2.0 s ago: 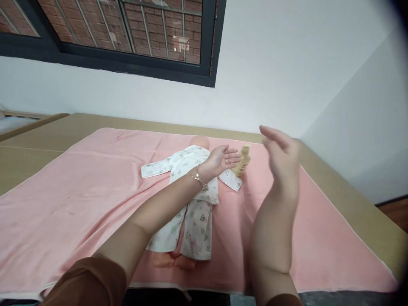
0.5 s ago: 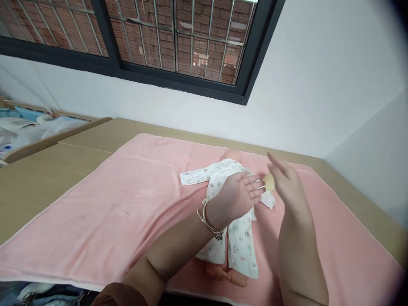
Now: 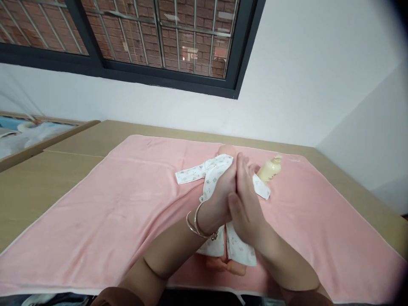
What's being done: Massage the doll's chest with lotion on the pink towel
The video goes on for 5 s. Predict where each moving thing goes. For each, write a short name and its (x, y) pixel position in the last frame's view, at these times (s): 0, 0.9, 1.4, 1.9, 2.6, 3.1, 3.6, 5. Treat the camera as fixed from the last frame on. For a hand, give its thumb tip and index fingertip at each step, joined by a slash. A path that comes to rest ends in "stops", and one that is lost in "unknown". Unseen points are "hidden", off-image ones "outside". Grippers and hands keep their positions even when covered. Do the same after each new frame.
left hand: (238, 156)/(252, 154) (272, 181)/(291, 179) (255, 182)/(272, 170) unknown
right hand: (226, 196)/(239, 160) (258, 202)/(272, 156) (246, 231)/(239, 170) (249, 225)/(259, 171) (227, 195)/(223, 159) (286, 170)/(276, 143) (255, 162)/(262, 142) (222, 173)/(218, 165)

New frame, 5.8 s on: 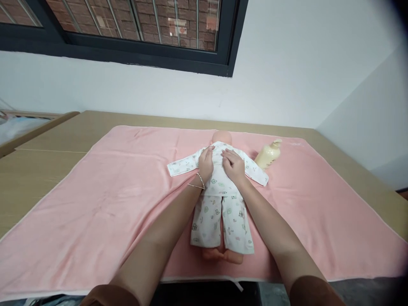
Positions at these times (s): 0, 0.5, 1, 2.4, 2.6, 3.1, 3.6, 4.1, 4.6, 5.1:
left hand: (210, 148)/(216, 148) (209, 148)/(216, 148) (210, 148)/(216, 148) (218, 152)/(220, 151) stops
right hand: (225, 157)/(218, 154) (223, 162)/(216, 161) (223, 157)/(220, 150) (227, 154)/(224, 152) (227, 154)/(226, 156) (226, 154)/(224, 150) stops

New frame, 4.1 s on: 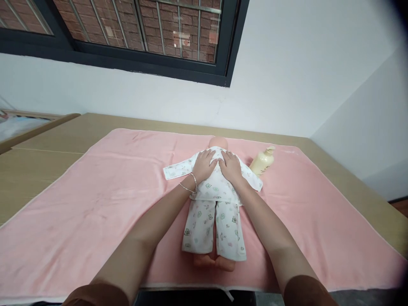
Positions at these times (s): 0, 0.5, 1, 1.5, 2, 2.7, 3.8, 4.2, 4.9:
left hand: (216, 159)/(216, 152) (214, 159)/(214, 152) (214, 159)/(213, 153) (214, 159)/(213, 152) (214, 160)/(213, 160) (216, 160)/(214, 153) stops

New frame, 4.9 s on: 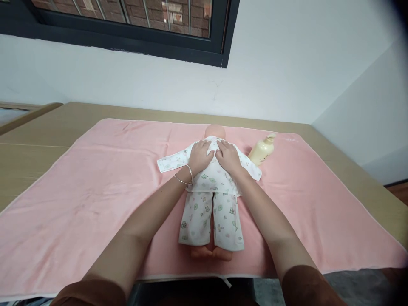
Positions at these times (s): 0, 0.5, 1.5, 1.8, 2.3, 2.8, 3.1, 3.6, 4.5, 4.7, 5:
left hand: (212, 150)/(212, 142) (212, 150)/(211, 143) (213, 150)/(211, 148) (213, 150)/(212, 143) (213, 150)/(212, 149) (212, 150)/(211, 146) (213, 151)/(210, 145) (207, 147)/(205, 138) (205, 147)/(204, 140) (205, 147)/(204, 141) (228, 129)/(236, 129)
right hand: (218, 150)/(216, 142) (219, 150)/(217, 142) (218, 150)/(215, 146) (218, 150)/(216, 141) (219, 149)/(218, 148) (219, 150)/(218, 145) (219, 150)/(218, 143) (215, 151)/(215, 138) (209, 154)/(209, 144) (212, 160)/(212, 146) (267, 137)/(269, 123)

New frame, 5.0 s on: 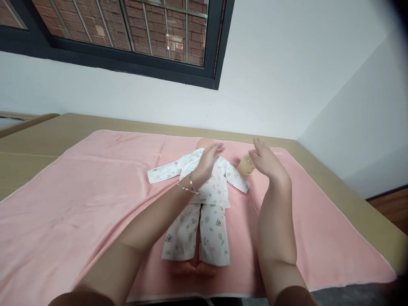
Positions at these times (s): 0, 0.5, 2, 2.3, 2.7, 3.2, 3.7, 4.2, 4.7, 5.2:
left hand: (216, 144)/(224, 144) (234, 146)/(243, 150) (214, 159)/(223, 158) unknown
right hand: (250, 151)/(253, 139) (256, 156)/(248, 154) (206, 173)/(203, 146) (213, 171)/(213, 141) (171, 221)/(161, 179) (177, 213)/(183, 160) (193, 194)/(199, 155) (181, 194)/(191, 155) (195, 165)/(194, 158) (208, 164)/(204, 160)

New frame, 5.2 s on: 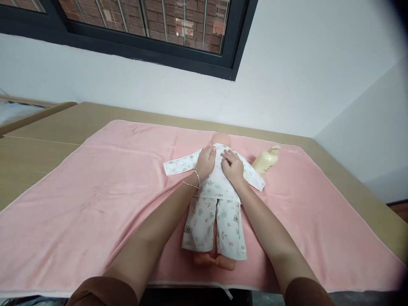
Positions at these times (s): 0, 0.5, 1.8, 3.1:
left hand: (214, 148)/(219, 152) (215, 151)/(217, 149) (219, 155)/(215, 149) (216, 156)/(216, 152)

